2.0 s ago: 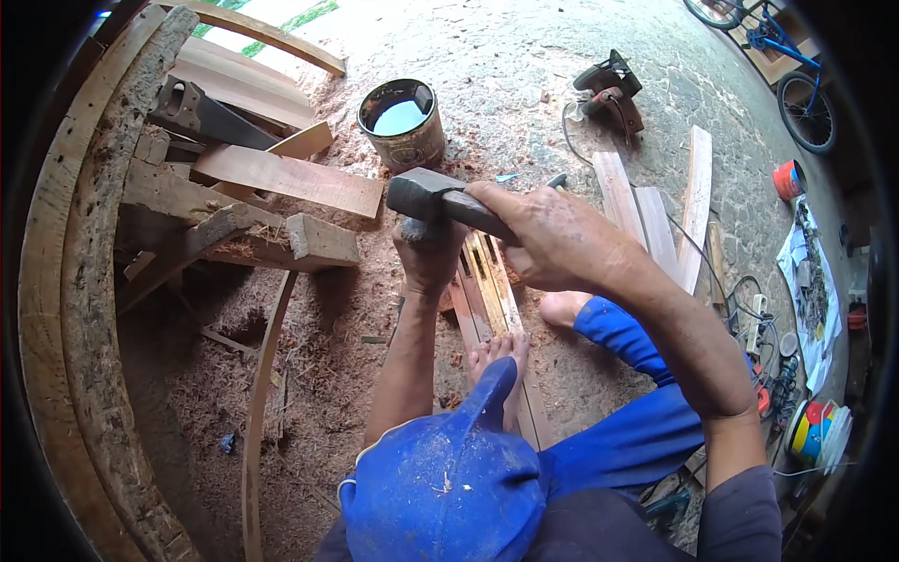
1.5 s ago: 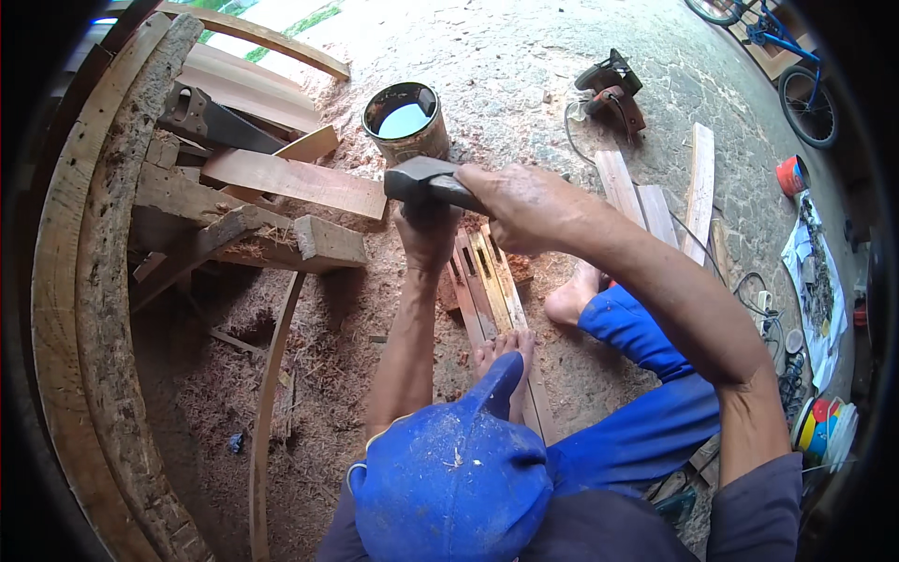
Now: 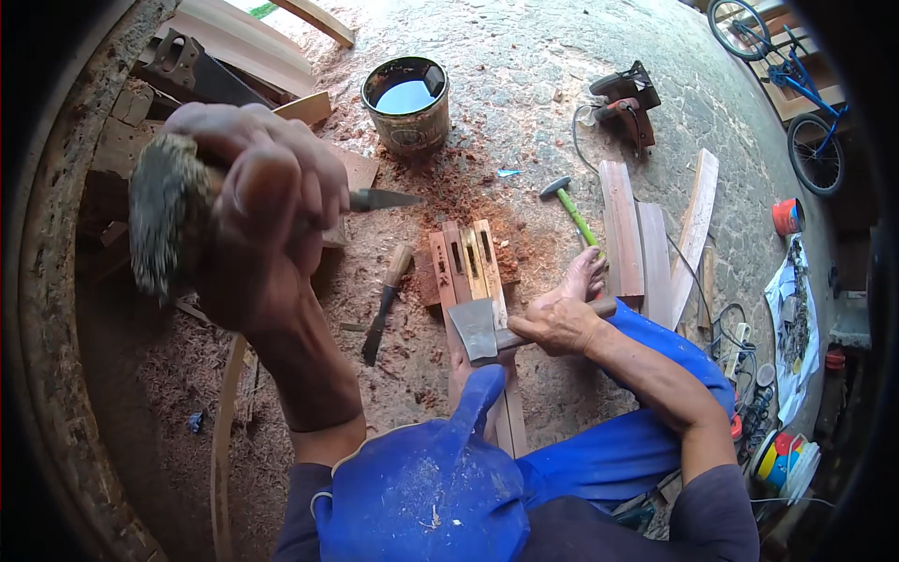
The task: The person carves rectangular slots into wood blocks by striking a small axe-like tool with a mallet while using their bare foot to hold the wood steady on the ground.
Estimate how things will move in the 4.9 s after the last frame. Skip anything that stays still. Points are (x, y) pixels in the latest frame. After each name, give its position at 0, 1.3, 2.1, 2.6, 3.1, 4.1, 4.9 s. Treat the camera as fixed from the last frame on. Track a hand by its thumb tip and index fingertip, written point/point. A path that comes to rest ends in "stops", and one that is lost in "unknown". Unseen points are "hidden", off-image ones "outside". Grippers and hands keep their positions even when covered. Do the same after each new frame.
small axe with wooden handle: (503, 334) (547, 251) (475, 249) (534, 162) (536, 311) (509, 326) (510, 320)
chisel with frayed wooden handle: (190, 208) (476, 215) (419, 254) (406, 239) (436, 267) (407, 182) (395, 189)
left hand: (335, 199)/(321, 193) (505, 214)/(488, 210) (474, 237)/(463, 224) (460, 233)/(448, 232) (475, 239)/(456, 245) (449, 168)/(442, 181) (434, 173)/(429, 190)
right hand: (534, 338)/(520, 326) (533, 287)/(541, 260) (514, 297)/(505, 238) (638, 270)/(662, 209) (518, 351)/(520, 309) (493, 355)/(500, 331) (495, 351)/(498, 330)

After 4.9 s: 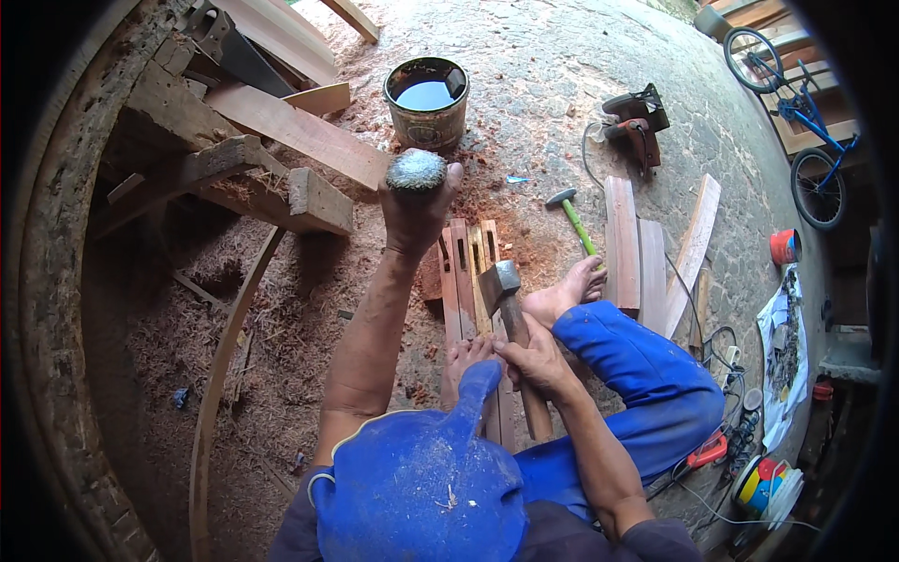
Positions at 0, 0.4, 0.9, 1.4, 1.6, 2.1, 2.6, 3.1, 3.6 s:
small axe with wooden handle: (513, 316) (557, 265) (514, 181) (488, 181) (494, 53) (462, 104) (464, 157) (475, 201) (477, 195)
chisel with frayed wooden handle: (416, 176) (413, 174) (422, 183) (419, 194) (409, 176) (422, 164) (419, 180) hidden hidden
left hand: (456, 164)/(448, 181) (458, 167)/(452, 183) (467, 185)/(457, 175) (469, 178)/(460, 162) (452, 180)/(444, 174) (463, 166)/(453, 157) (466, 165)/(459, 152) (471, 180)/(468, 168) (484, 188)/(472, 170)
right hand: (495, 345)/(499, 326) (538, 318)/(551, 258) (537, 266)/(533, 169) (529, 237)/(509, 152) (522, 173)/(516, 47) (515, 193)/(487, 98) (518, 218)/(484, 128) (524, 241)/(502, 176) (524, 233)/(503, 186)

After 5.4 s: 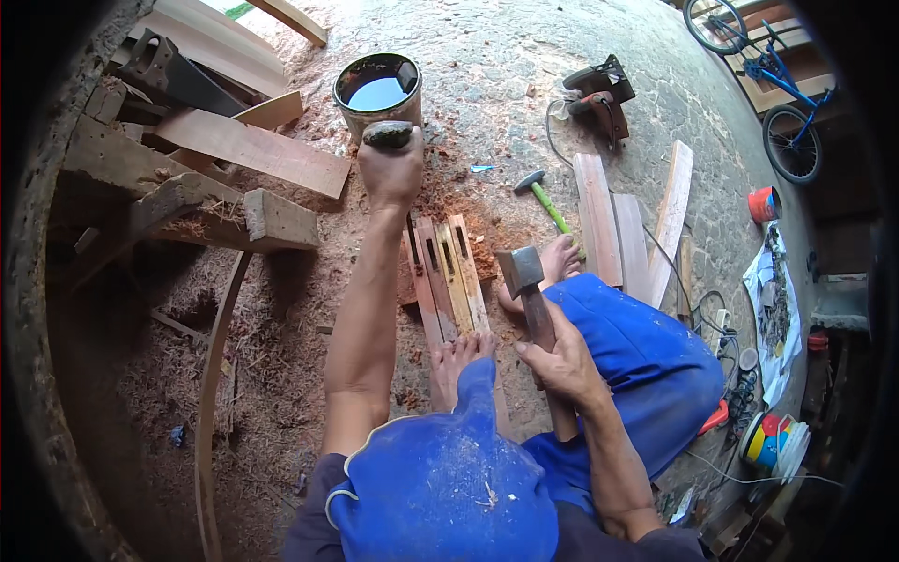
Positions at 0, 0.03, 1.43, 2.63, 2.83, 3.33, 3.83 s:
small axe with wooden handle: (534, 306) (532, 307) (519, 303) (436, 259) (500, 272) (484, 306) (481, 313)
chisel with frayed wooden handle: (388, 138) (383, 134) (337, 220) (367, 197) (372, 194) (294, 96) (375, 172)
left hand: (418, 125)/(417, 132) (406, 128)/(403, 135) (387, 203)/(381, 224) (431, 230)/(422, 219) (416, 195)/(403, 204) (405, 86)/(374, 113) (424, 159)/(407, 169)
right hand: (519, 344)/(523, 296) (515, 347)/(518, 300) (504, 345)/(507, 298) (487, 297)/(464, 234) (502, 321)/(505, 255) (476, 342)/(474, 314) (470, 344)/(473, 313)

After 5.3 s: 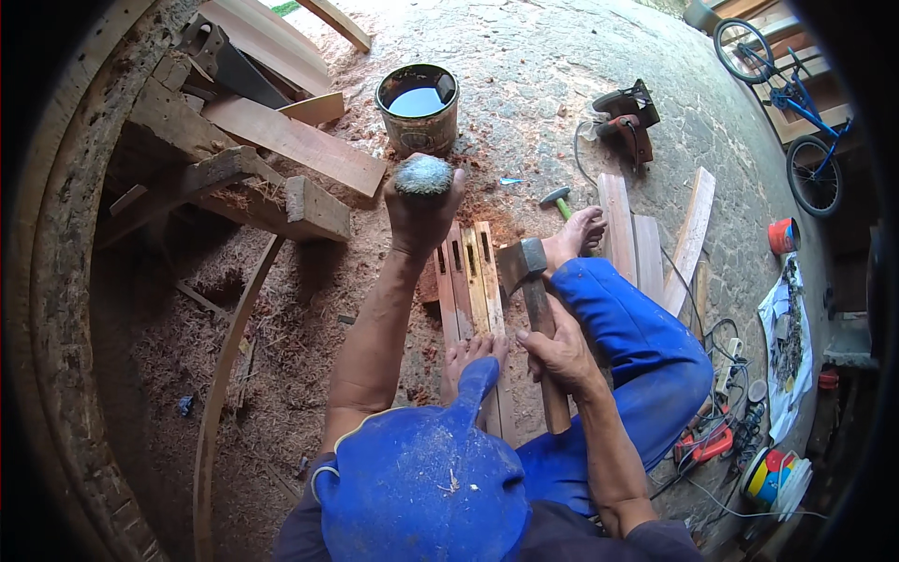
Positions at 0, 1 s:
small axe with wooden handle: (535, 299) (465, 207)
chisel with frayed wooden handle: (421, 178) (384, 199)
left hand: (453, 173)/(440, 183) (442, 191)/(433, 178)
right hand: (521, 335)/(526, 292) (500, 265)/(492, 184)

